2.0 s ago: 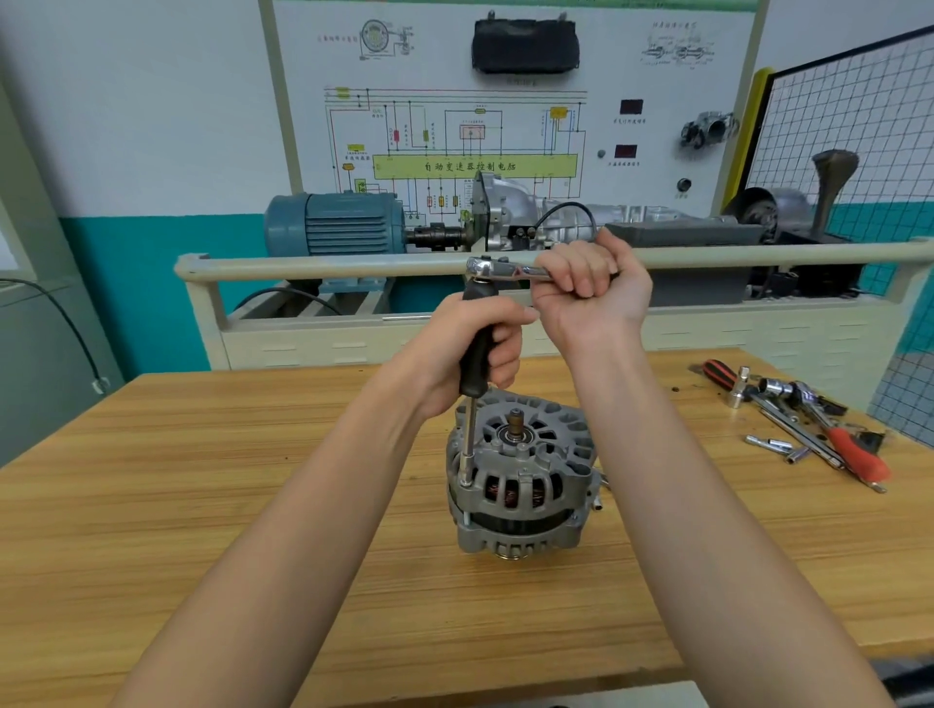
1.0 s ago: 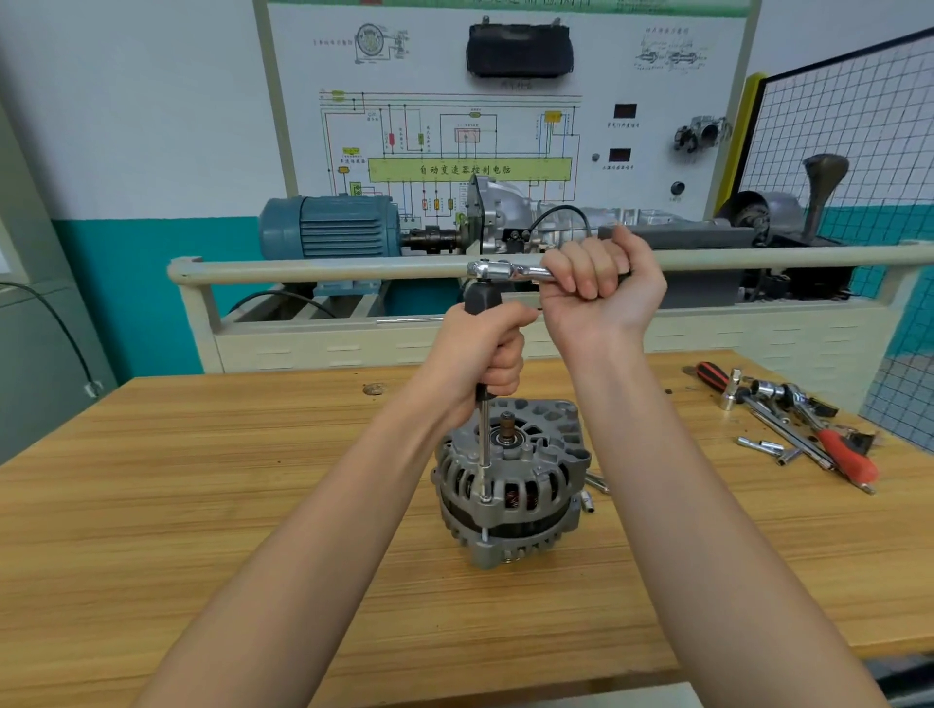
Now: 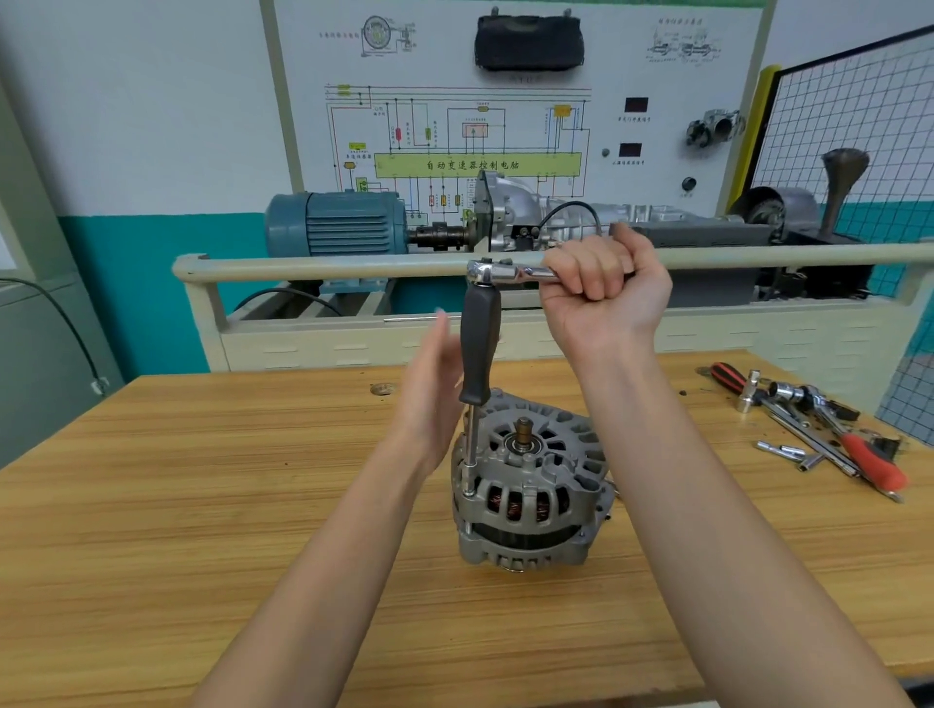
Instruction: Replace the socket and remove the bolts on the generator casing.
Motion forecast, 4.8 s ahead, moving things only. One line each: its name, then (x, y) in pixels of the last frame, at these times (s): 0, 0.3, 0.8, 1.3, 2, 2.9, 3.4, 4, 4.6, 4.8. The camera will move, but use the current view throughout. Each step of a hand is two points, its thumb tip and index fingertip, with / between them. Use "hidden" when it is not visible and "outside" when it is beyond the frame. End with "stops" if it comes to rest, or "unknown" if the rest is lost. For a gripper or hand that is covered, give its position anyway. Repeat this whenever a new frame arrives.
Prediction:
ratchet wrench with red handle: (555, 273) (568, 277) (549, 272) (540, 295) (559, 281) (583, 270) (555, 280) (546, 273) (541, 269) (537, 266)
black-handled socket screwdriver: (474, 388) (466, 389) (467, 389) (464, 389) (469, 389) (509, 396) (469, 386) (453, 379) (456, 383) (471, 392)
left hand: (465, 316)/(510, 340) (520, 294)/(477, 331) (519, 318)/(489, 334) (496, 306)/(473, 325) (515, 318)/(476, 332) (554, 316)/(509, 335) (525, 324)/(487, 332) (510, 305)/(477, 324) (511, 316)/(471, 337) (528, 317)/(477, 344)
right hand: (604, 230)/(628, 277) (613, 208)/(632, 281) (601, 216)/(630, 274) (543, 242)/(565, 317) (617, 224)/(636, 286) (640, 217)/(655, 270) (607, 243)/(627, 288) (585, 205)/(591, 272) (597, 214)/(617, 275) (579, 219)/(607, 260)

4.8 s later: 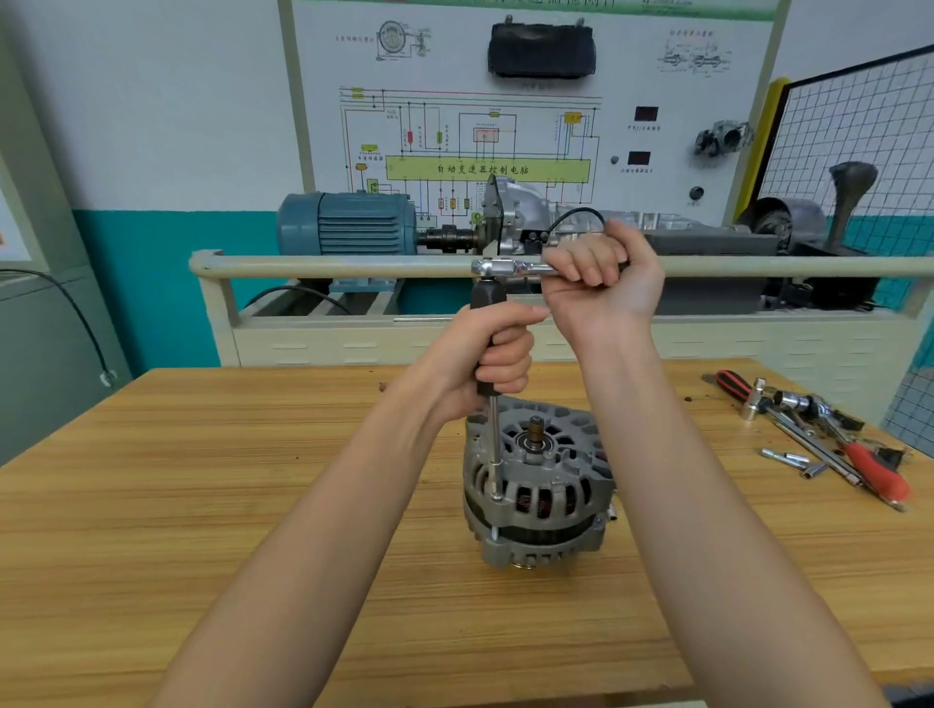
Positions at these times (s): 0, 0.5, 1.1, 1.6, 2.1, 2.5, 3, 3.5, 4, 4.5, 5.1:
ratchet wrench with red handle: (555, 269) (561, 268) (606, 283) (514, 266) (594, 279) (540, 282) (549, 270) (527, 266) (537, 263) (541, 265) (571, 280)
black-handled socket screwdriver: (489, 388) (478, 389) (506, 386) (493, 379) (490, 377) (472, 373) (478, 379) (479, 379) (458, 373) (465, 374) (476, 372)
left hand: (546, 318)/(497, 342) (524, 322)/(478, 339) (489, 380)/(485, 386) (513, 406)/(505, 398) (533, 340)/(508, 365) (501, 338)/(487, 364) (541, 324)/(500, 351) (521, 325)/(488, 343) (482, 321)/(466, 339) (504, 327)/(484, 338) (508, 312)/(488, 328)
right hand: (596, 224)/(624, 264) (599, 215)/(591, 243) (517, 247)/(500, 281) (484, 247)/(492, 288) (514, 233)/(499, 245) (551, 245)/(547, 279) (598, 239)/(619, 273) (542, 222)/(553, 256) (566, 214)/(560, 266) (565, 213)/(578, 276) (528, 283)/(520, 269)

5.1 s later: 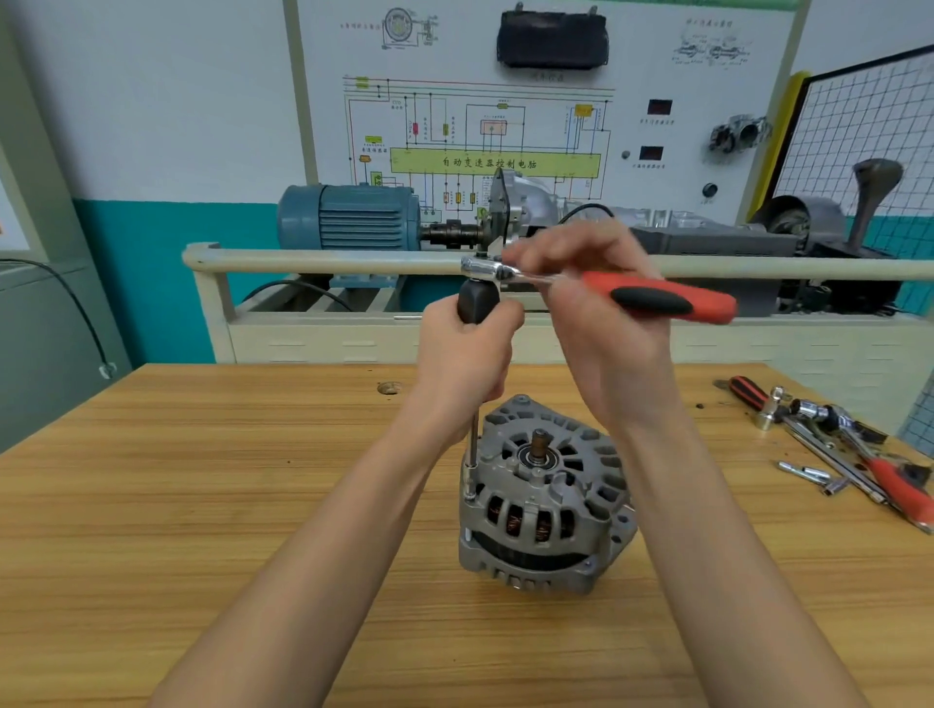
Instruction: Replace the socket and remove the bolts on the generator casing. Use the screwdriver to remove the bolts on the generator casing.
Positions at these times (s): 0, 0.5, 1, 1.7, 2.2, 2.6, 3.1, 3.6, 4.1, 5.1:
ratchet wrench with red handle: (584, 285) (580, 277) (573, 266) (576, 276) (573, 254) (698, 322) (665, 545) (656, 552) hidden hidden
black-handled socket screwdriver: (474, 382) (474, 386) (474, 385) (482, 383) (480, 384) (481, 393) (481, 394) (493, 400) (478, 395) (486, 396)
left hand: (511, 316)/(488, 334) (519, 303)/(500, 327) (509, 305)/(490, 332) (539, 288)/(504, 334) (507, 279)/(508, 335) (489, 272)/(508, 332) (482, 268)/(505, 327) (508, 286)/(527, 340) (493, 331)/(505, 328) (509, 374)/(512, 340)
right hand: (534, 286)/(525, 271) (498, 419)/(486, 428) (578, 251)/(544, 263) (470, 243)/(510, 281) (480, 218)/(504, 239) (625, 263)/(626, 297) (631, 527)/(635, 512) (648, 492)/(637, 475) (466, 447)/(455, 420) (456, 453)/(459, 455)

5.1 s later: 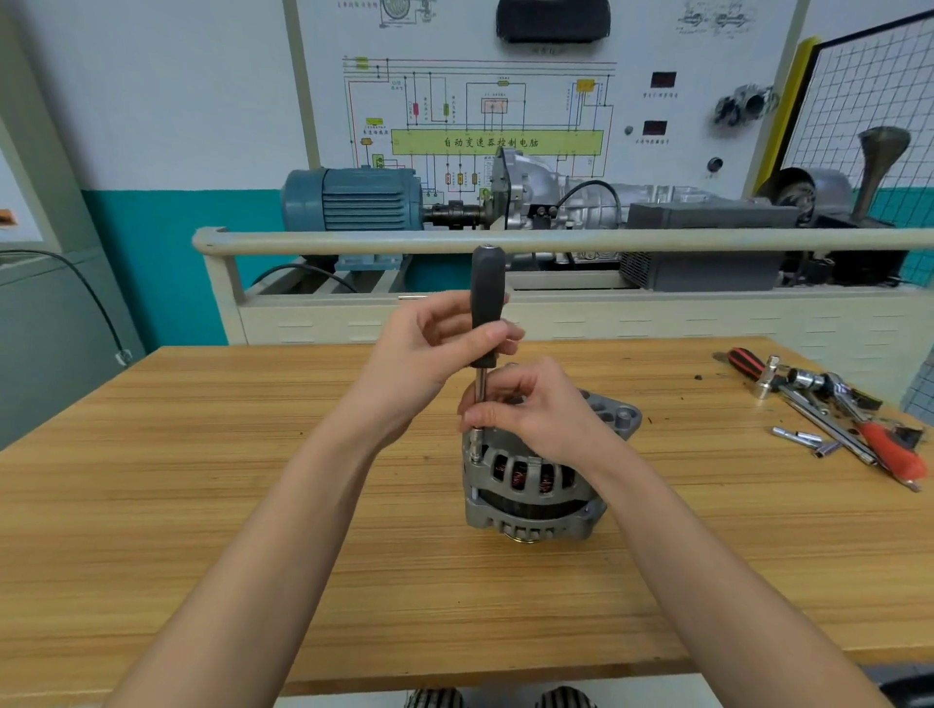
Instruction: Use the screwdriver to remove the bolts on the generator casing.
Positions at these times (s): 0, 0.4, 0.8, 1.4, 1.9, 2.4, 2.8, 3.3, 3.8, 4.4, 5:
black-handled socket screwdriver: (483, 356) (487, 357) (484, 354) (483, 356) (489, 361) (481, 353) (474, 354) (475, 350) (470, 351) (471, 347) (465, 346)
left hand: (504, 333)/(506, 303) (524, 359)/(503, 326) (503, 351)/(499, 322) (508, 348)/(499, 311) (499, 357)/(495, 309) (481, 334)/(497, 305) (499, 348)/(484, 306) (495, 349)/(482, 306) (490, 342)/(489, 309) (483, 337)/(483, 303) (486, 331)/(472, 302)
right hand: (457, 412)/(459, 412) (453, 417)/(461, 403) (458, 407)/(452, 409) (453, 413)/(451, 407) (462, 404)/(452, 405) (462, 390)/(454, 387) (451, 399)/(454, 388) (445, 398)/(450, 391) (449, 391)/(449, 388) (451, 383)/(440, 383) (439, 386)/(436, 379)

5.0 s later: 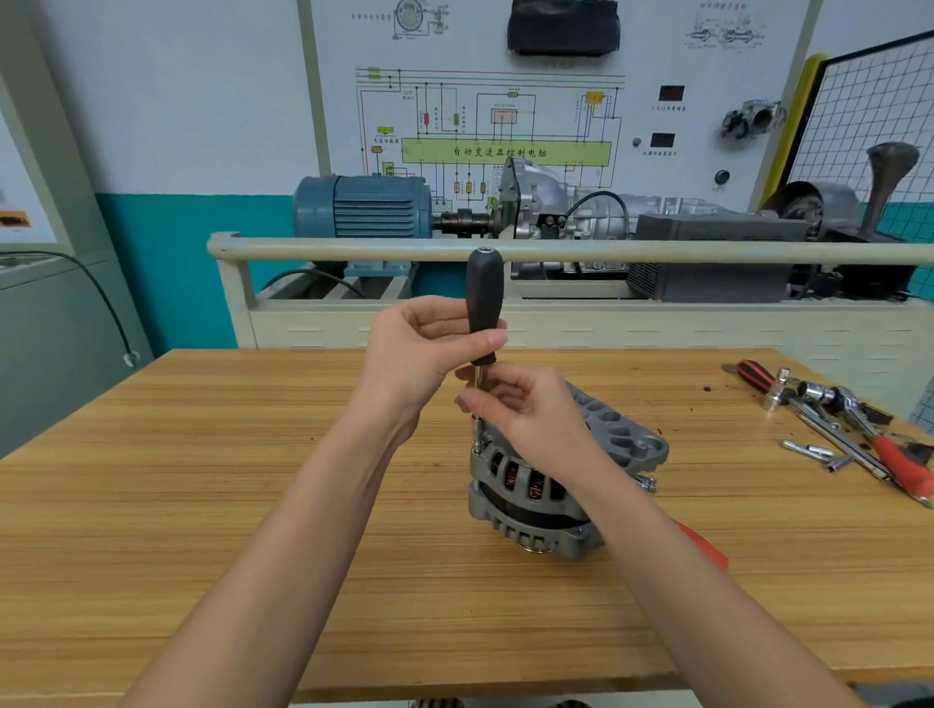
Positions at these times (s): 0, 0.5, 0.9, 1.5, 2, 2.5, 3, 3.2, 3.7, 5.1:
black-handled socket screwdriver: (483, 355) (485, 353) (482, 352) (483, 353) (484, 354) (487, 355) (485, 358) (492, 356) (494, 357) (569, 376)
left hand: (505, 341)/(491, 312) (500, 345)/(487, 312) (498, 365)/(494, 338) (512, 335)/(486, 302) (517, 333)/(482, 292) (524, 321)/(497, 296) (529, 328)/(506, 290) (512, 322)/(511, 289) (515, 328)/(520, 300) (603, 361)/(603, 323)
right hand: (456, 395)/(454, 387) (463, 387)/(458, 387) (466, 384)/(458, 399) (455, 389)/(462, 385) (461, 383)/(465, 385) (460, 386)/(461, 385) (463, 390)/(466, 389) (474, 384)/(462, 388) (472, 396)/(461, 398) (541, 437)/(538, 419)

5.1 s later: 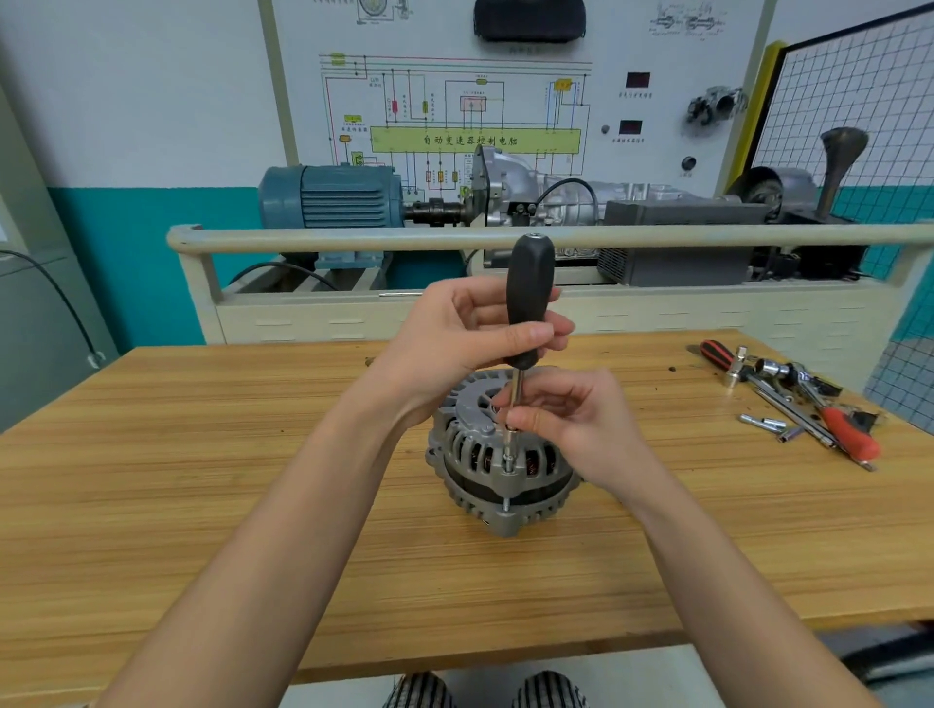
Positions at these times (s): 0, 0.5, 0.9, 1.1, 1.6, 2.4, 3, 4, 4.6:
black-handled socket screwdriver: (521, 355) (526, 354) (524, 355) (523, 359) (524, 363) (520, 361) (523, 360) (534, 357) (550, 355)
left hand: (549, 337)/(552, 302) (547, 331)/(558, 299) (551, 329)/(559, 298) (551, 338)/(541, 308) (552, 352)/(527, 312) (550, 352)/(531, 318) (557, 352)/(533, 320) (578, 339)/(558, 317) (576, 341)/(572, 320)
right hand: (498, 416)/(493, 398) (501, 416)/(497, 399) (498, 418)/(496, 398) (491, 427)/(491, 398) (488, 420)/(492, 399) (485, 417)/(492, 394) (483, 416)/(496, 400) (505, 413)/(513, 395) (525, 402)/(522, 388)

